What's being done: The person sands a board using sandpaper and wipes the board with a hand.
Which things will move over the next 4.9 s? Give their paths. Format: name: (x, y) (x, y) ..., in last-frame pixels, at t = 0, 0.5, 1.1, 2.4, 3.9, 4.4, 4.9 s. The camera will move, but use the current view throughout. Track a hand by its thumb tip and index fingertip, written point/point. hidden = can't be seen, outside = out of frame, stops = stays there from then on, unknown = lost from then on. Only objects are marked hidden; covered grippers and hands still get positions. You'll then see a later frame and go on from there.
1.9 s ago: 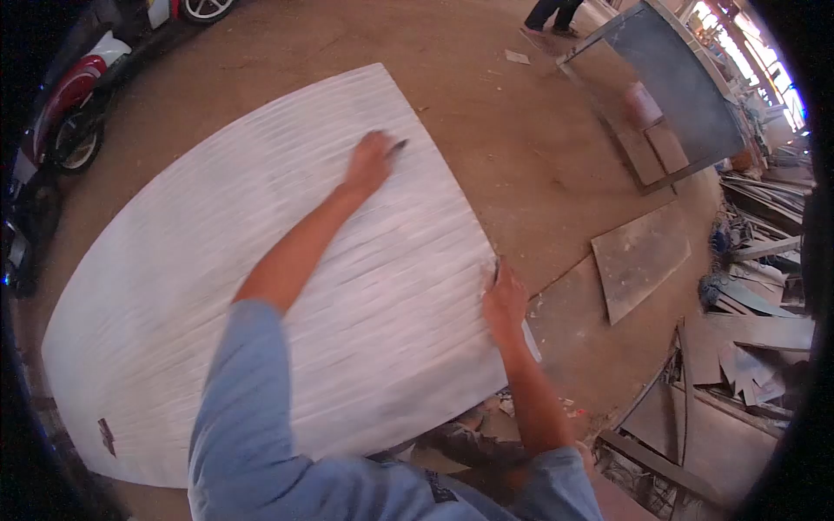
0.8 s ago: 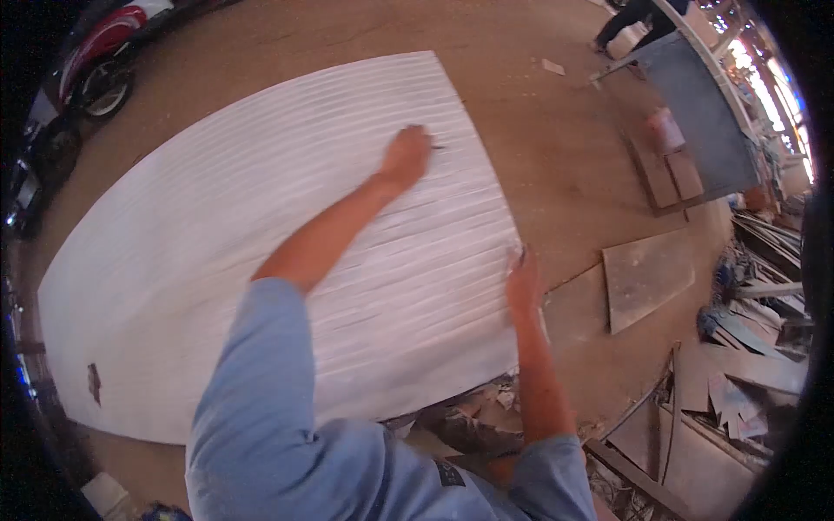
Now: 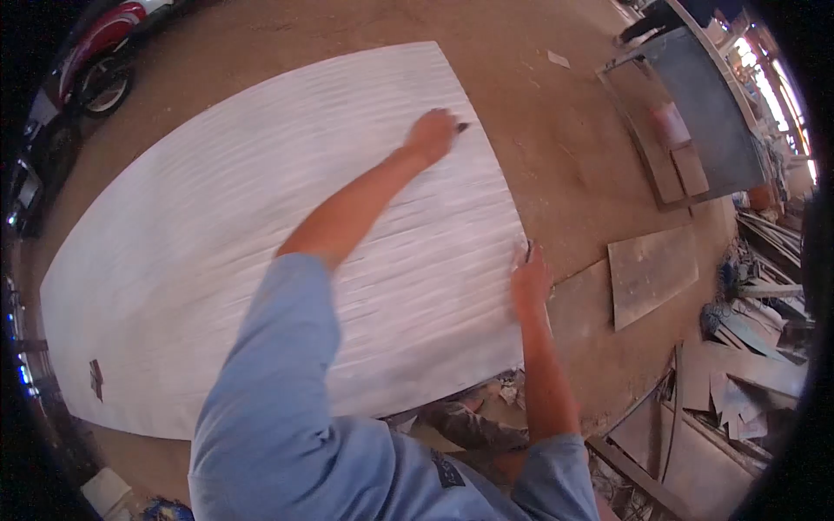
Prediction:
folded dark sandpaper: (460, 128) (430, 132) (493, 123) (462, 133) (160, 232) (362, 153) (387, 148)
left hand: (457, 130)/(448, 129) (429, 136)/(430, 130) (488, 131)/(487, 125) (453, 134)/(451, 134) (167, 232)/(166, 231) (362, 158)/(353, 158) (387, 152)/(383, 151)

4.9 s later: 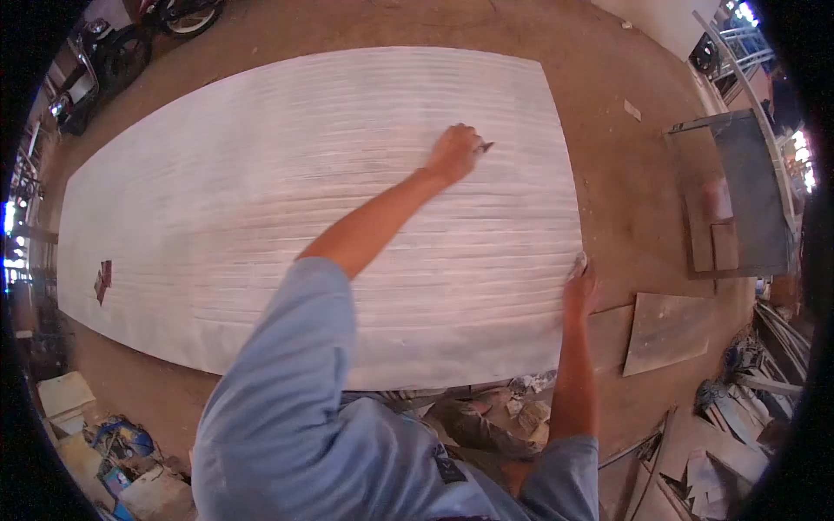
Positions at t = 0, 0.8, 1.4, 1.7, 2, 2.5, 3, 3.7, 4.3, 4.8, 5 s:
folded dark sandpaper: (483, 147) (528, 162) (354, 160) (570, 164) (528, 166) (531, 168) (551, 178) (330, 176) (467, 174) (448, 173) (435, 173)
left hand: (483, 150)/(479, 149) (514, 163)/(509, 161) (355, 162)/(356, 158) (560, 164)/(557, 161) (531, 168)/(527, 165) (531, 174)/(525, 168) (552, 181)/(550, 177) (335, 178)/(334, 174) (469, 177)/(460, 175) (444, 175)/(442, 171) (428, 179)/(430, 174)

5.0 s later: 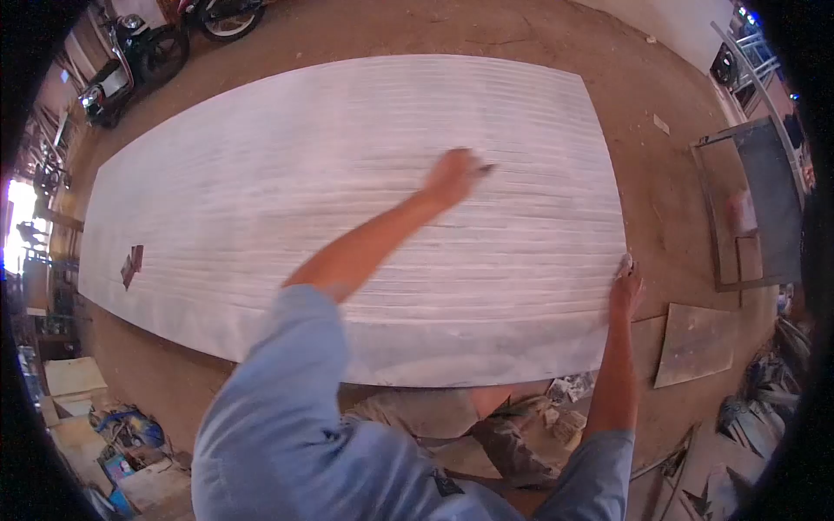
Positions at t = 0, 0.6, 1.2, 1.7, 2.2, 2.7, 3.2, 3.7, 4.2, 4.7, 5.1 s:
folded dark sandpaper: (485, 169) (544, 184) (601, 187) (629, 190) (612, 188) (305, 185) (323, 184) (539, 198) (496, 197) (593, 205) (601, 203)
left hand: (478, 175)/(479, 171) (534, 184)/(526, 180) (600, 191)/(597, 186) (627, 193)/(623, 189) (606, 192)/(603, 188) (313, 186)/(310, 182) (330, 186)/(326, 181) (533, 194)/(526, 190) (496, 200)/(499, 193) (600, 206)/(597, 202) (598, 207)/(598, 202)
right hand: (629, 259)/(634, 260) (628, 260)/(632, 265) (627, 265)/(635, 264) (629, 263)/(633, 268) (621, 268)/(629, 263) (626, 265)/(632, 263) (620, 321)/(632, 314) (626, 321)/(639, 317) (623, 325)/(634, 322) stops

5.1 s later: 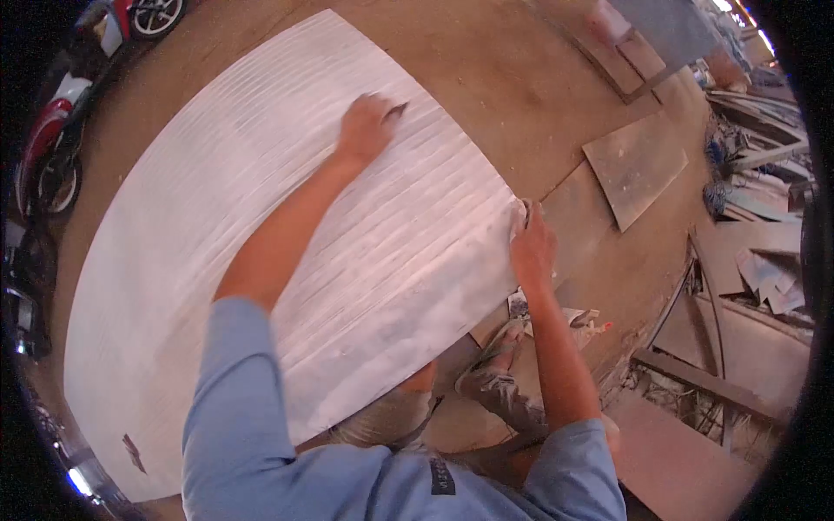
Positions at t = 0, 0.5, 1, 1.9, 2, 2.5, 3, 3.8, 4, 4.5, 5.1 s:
folded dark sandpaper: (395, 112) (397, 126) (425, 107) (188, 297) (227, 254) (437, 78) (377, 145) (368, 160) (199, 302) (230, 259) (247, 243)
left hand: (394, 119)/(392, 113) (396, 131)/(393, 130) (422, 114)/(421, 110) (191, 298)/(189, 292) (229, 254)/(228, 249) (437, 92)/(429, 88) (386, 152)/(379, 145) (353, 165)/(358, 167) (201, 305)/(198, 301) (229, 265)/(228, 259) (245, 250)/(246, 249)

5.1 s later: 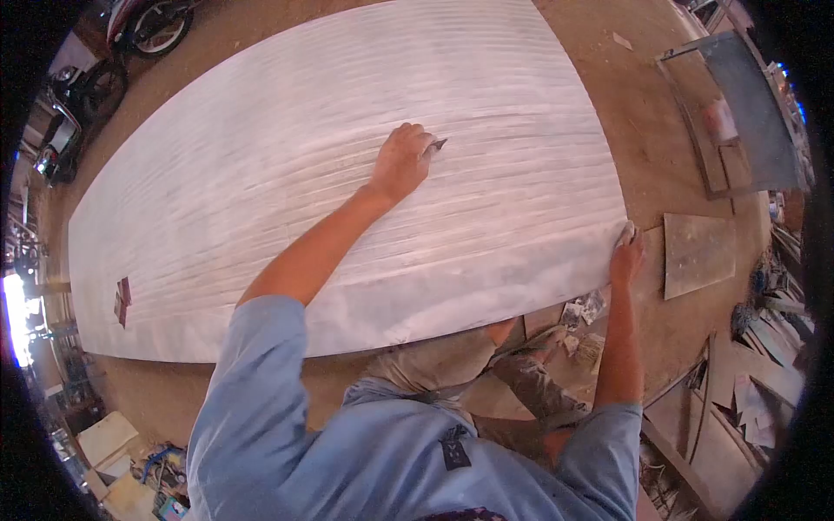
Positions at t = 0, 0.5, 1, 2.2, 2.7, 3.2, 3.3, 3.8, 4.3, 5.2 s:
folded dark sandpaper: (437, 145) (452, 145) (565, 138) (527, 145) (567, 184) (566, 171) (559, 168) (503, 174) (427, 189) (579, 166)
left hand: (433, 149)/(429, 149) (454, 146)/(449, 143) (566, 143)/(559, 139) (513, 161)/(495, 148) (522, 205)/(512, 189) (219, 318)/(209, 310) (228, 326)/(216, 315) (221, 321)/(212, 310) (214, 317)/(204, 308) (191, 336)/(190, 326)
right hand: (628, 230)/(637, 227) (630, 228)/(637, 229) (627, 234)/(639, 229) (537, 141)/(525, 130) (562, 181)/(564, 172) (579, 177)/(570, 165) (572, 175)/(561, 162) (519, 176)/(505, 162) (448, 191)/(439, 183) (589, 170)/(579, 158)

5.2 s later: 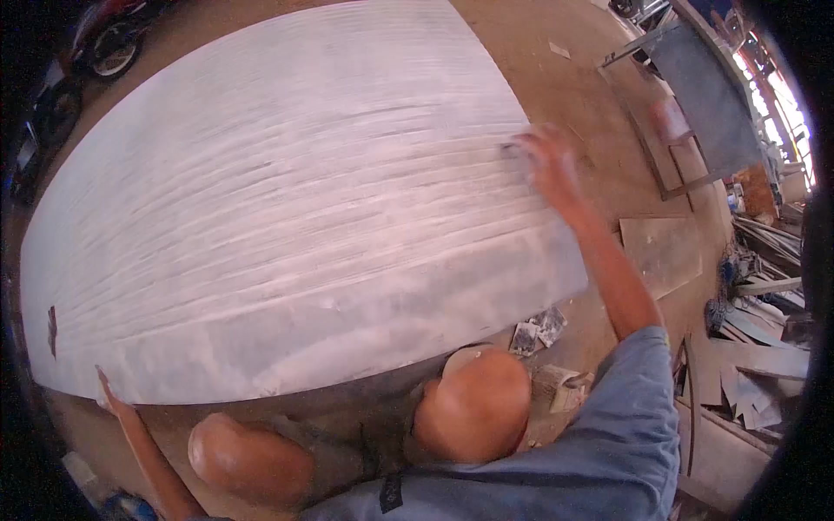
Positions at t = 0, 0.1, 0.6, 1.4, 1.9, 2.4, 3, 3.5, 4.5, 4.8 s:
folded dark sandpaper: (515, 151) (433, 166) (554, 144) (228, 211) (121, 250) (188, 222) (354, 167) (179, 231) (398, 147) (137, 237)
left hand: (99, 373)/(102, 363) (100, 368)/(101, 367) (97, 371)/(104, 362) (93, 364)/(95, 386) (96, 365)/(94, 387) (93, 369)/(94, 368) (95, 374)/(96, 365) stops
right hand: (529, 155)/(514, 141) (454, 164)/(437, 153) (560, 151)/(559, 138) (241, 203)/(232, 200) (128, 250)/(127, 247) (194, 222)/(177, 213) (355, 173)/(336, 159) (184, 228)/(176, 223) (398, 151)/(393, 143) (145, 233)/(143, 230)

